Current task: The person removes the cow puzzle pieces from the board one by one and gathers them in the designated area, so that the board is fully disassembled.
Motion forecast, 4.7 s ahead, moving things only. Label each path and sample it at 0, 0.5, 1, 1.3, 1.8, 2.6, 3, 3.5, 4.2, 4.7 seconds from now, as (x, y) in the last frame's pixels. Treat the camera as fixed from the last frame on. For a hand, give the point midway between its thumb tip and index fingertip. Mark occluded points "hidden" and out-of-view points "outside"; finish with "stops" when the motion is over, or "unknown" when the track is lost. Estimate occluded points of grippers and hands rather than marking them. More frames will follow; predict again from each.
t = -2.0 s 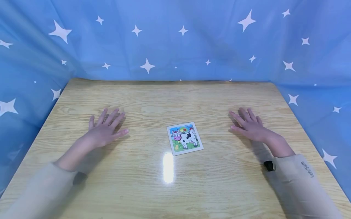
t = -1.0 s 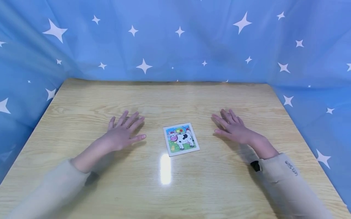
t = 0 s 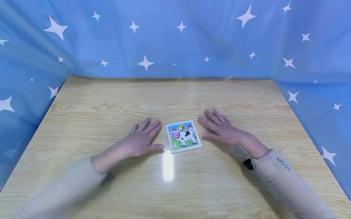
right hand: (205, 127) (197, 129) (189, 134) (185, 133) (178, 131) (177, 133) (177, 133) (177, 133) (178, 128) (176, 130)

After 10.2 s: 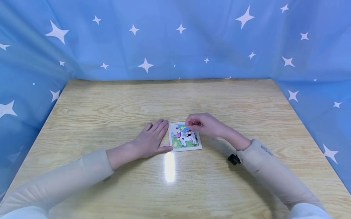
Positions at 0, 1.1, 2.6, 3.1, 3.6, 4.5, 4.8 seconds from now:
blue puzzle piece with cow's head: (186, 131) (207, 124) (216, 122) stops
right hand: (193, 128) (212, 121) (220, 118) (212, 122) (202, 123) (190, 127) (186, 128)

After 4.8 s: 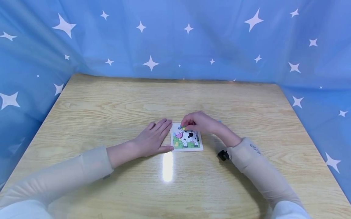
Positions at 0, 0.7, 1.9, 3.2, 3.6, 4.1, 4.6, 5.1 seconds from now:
puzzle piece with yellow sun: (184, 128) (182, 127) (184, 125) (189, 126) (194, 125) (205, 124) (214, 124) (222, 123)
right hand: (188, 128) (185, 131) (185, 130) (192, 124) (198, 124) (208, 123) (216, 122) (224, 120)

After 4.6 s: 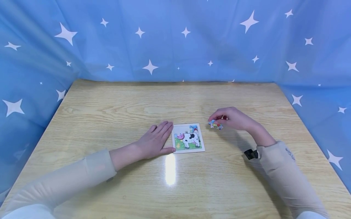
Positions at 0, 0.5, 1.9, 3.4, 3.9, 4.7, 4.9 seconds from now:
puzzle piece with yellow sun: (214, 124) (222, 123) (229, 123) (229, 125) hidden hidden hidden
right hand: (216, 123) (225, 121) (231, 121) (225, 123) (217, 124) (208, 127) (206, 127)

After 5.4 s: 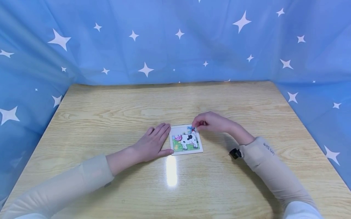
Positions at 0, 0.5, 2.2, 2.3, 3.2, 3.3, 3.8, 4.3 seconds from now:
puzzle piece with windmill: (191, 130) (192, 130) (193, 129) (193, 129) (193, 129) (193, 129) (196, 128) (204, 128)
right hand: (199, 130) (195, 132) (196, 134) (196, 135) (196, 135) (196, 135) (199, 133) (206, 133)

